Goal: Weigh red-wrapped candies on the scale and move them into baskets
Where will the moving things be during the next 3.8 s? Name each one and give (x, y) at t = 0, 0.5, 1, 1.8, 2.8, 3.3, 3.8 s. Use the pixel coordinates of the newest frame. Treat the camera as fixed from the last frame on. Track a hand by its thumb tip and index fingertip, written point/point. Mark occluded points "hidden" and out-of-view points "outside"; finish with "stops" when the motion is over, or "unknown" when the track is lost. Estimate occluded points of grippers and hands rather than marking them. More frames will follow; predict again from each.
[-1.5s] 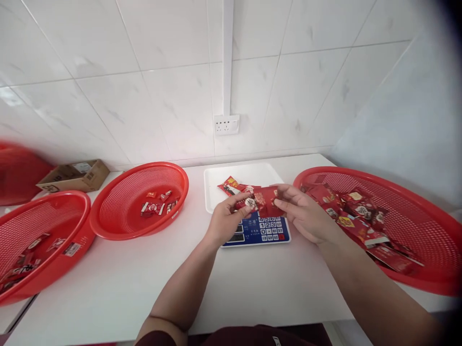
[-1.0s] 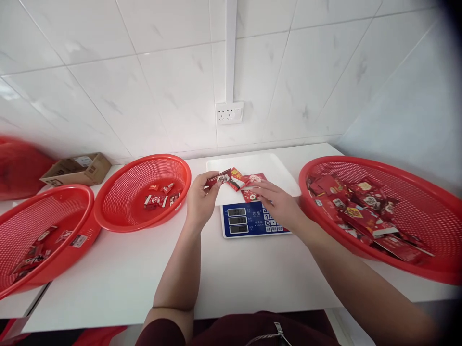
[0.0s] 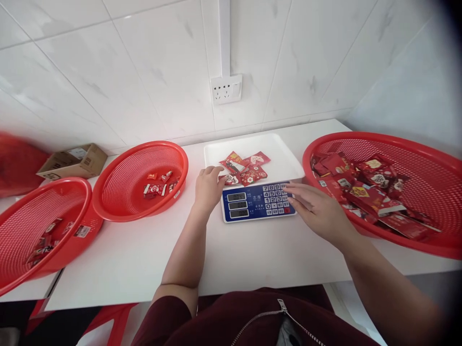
left hand: (223, 177)/(225, 169) (215, 165)/(214, 158) (221, 165)/(218, 159) (224, 167)/(219, 161) (223, 168)/(220, 161) (213, 167)/(212, 160) (259, 200)/(261, 180)
right hand: (291, 198)/(281, 190) (342, 189)/(330, 178) (397, 201)/(396, 174) (375, 191)/(375, 172) (370, 188)/(359, 175) unknown

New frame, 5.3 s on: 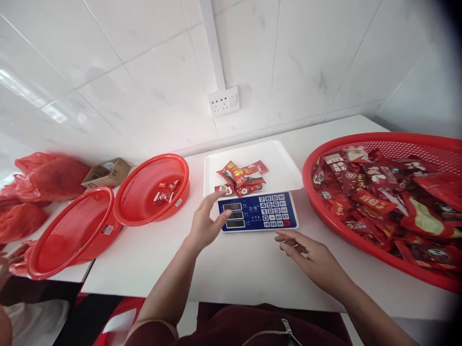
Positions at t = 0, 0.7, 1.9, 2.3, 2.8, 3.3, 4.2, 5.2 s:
long red snack packet: (250, 172) (250, 172) (252, 169) (459, 179) hidden hidden hidden hidden
small dark red and white candy: hidden hidden hidden hidden hidden hidden (328, 167) (241, 166)
left hand: (231, 212)/(226, 193) (264, 265)/(268, 257) (219, 236)/(225, 233) (227, 233)/(232, 231) (238, 239)/(243, 236) (244, 239)/(250, 235) (233, 239)/(238, 235) (223, 244)/(229, 239)
right hand: (282, 243)/(274, 234) (271, 252)/(263, 243) (257, 170)/(253, 165) (416, 179)/(412, 161) (365, 195)/(358, 187) (362, 190)/(348, 175) (323, 177)/(315, 169) (275, 200)/(265, 189)

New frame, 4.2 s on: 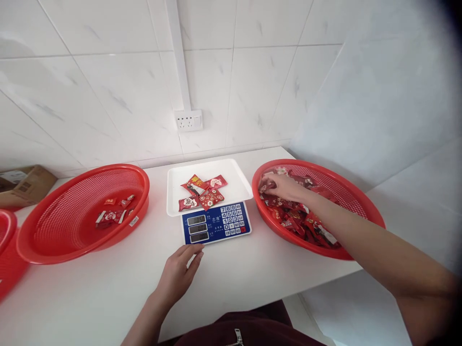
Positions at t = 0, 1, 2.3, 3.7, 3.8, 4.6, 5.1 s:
red perforated plastic basket: (85, 211) (85, 211) (85, 211) (87, 212) (83, 210) (79, 201) (79, 201)
red perforated plastic basket: (7, 252) (7, 252) (7, 252) (7, 252) (7, 252) outside (102, 312)
small dark red and white candy: (268, 183) (205, 180) stops
left hand: (199, 253)/(204, 248) (189, 260)/(195, 254) (201, 215)/(197, 207) (108, 240)/(104, 228) (97, 238)/(86, 225) (78, 257)/(78, 240) (89, 237)/(78, 235)
right hand: (265, 190)/(260, 184) (235, 210)/(227, 200) (236, 263)/(228, 256) (237, 261)/(231, 256) stops

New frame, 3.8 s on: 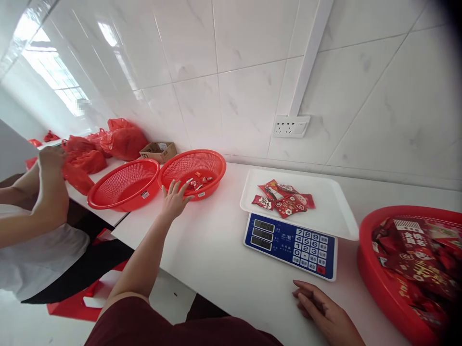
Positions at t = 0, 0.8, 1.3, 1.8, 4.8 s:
red perforated plastic basket: (192, 174) (192, 167) (192, 167) (151, 184) (131, 181)
red perforated plastic basket: (124, 185) (127, 224) (184, 242) (173, 263) (179, 237)
left hand: (190, 195)/(187, 184) (180, 202)/(182, 192) (186, 193)/(181, 189) (180, 202)/(170, 197) (169, 198)/(170, 194)

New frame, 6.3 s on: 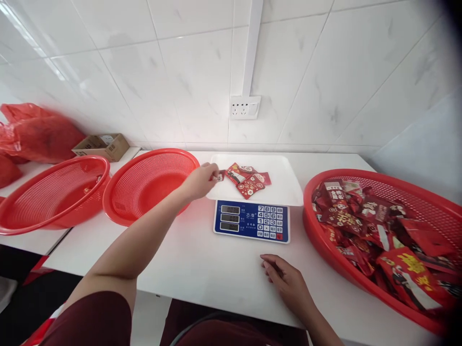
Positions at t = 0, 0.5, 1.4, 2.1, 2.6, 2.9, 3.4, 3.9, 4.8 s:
red and yellow packet with white stripe: (235, 175) (235, 175) (235, 175) (232, 174) (157, 198) (150, 204) stops
pinkish-red candy packet: (263, 179) (263, 179) hidden hidden hidden hidden hidden (254, 176) (170, 188)
dark red candy with white label: (219, 175) (179, 202) (179, 202) (179, 202) (179, 202) (179, 202) (179, 202) (179, 202) hidden
red patterned candy packet: (250, 186) (250, 186) (239, 174) (164, 209) (164, 209) (164, 209) (164, 209) (164, 209) hidden
small dark red and white candy: (248, 169) (248, 169) hidden hidden hidden (239, 170) (161, 193) stops
left hand: (212, 178)/(215, 179) (214, 199)/(217, 193) (216, 213)/(222, 211) (209, 204)/(201, 186) (209, 204)/(206, 190) (209, 206)/(208, 191) (209, 205)/(208, 192) (209, 205)/(207, 192) (211, 201)/(206, 183)
right hand: (265, 263)/(259, 258) (263, 221)/(255, 216) (241, 175)/(236, 178) (239, 182)/(234, 179) (219, 168)/(219, 156) (243, 171)/(240, 173) (228, 176)/(227, 163) (244, 175)/(244, 168) (364, 243)/(373, 212)

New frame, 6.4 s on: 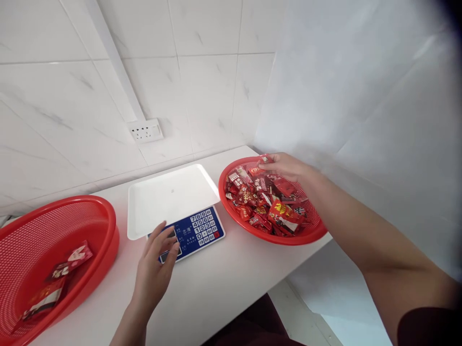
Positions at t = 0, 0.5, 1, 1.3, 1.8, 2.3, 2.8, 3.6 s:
small red candy with yellow print: (266, 160) (176, 195) (159, 203) stops
red and yellow packet with white stripe: hidden hidden hidden (280, 170) (211, 240) (185, 205) (180, 203) (180, 203)
red snack packet with yellow lettering: hidden hidden hidden hidden hidden hidden (279, 209) (296, 180)
left hand: (178, 243)/(175, 229) (177, 200)/(170, 191) (173, 221)/(170, 208) (191, 230)/(193, 223) (203, 242)/(207, 234) (151, 240)/(149, 228) (175, 274)/(176, 266) (190, 291)/(191, 281)
right hand: (258, 168)/(257, 165) (185, 199)/(179, 184) unknown

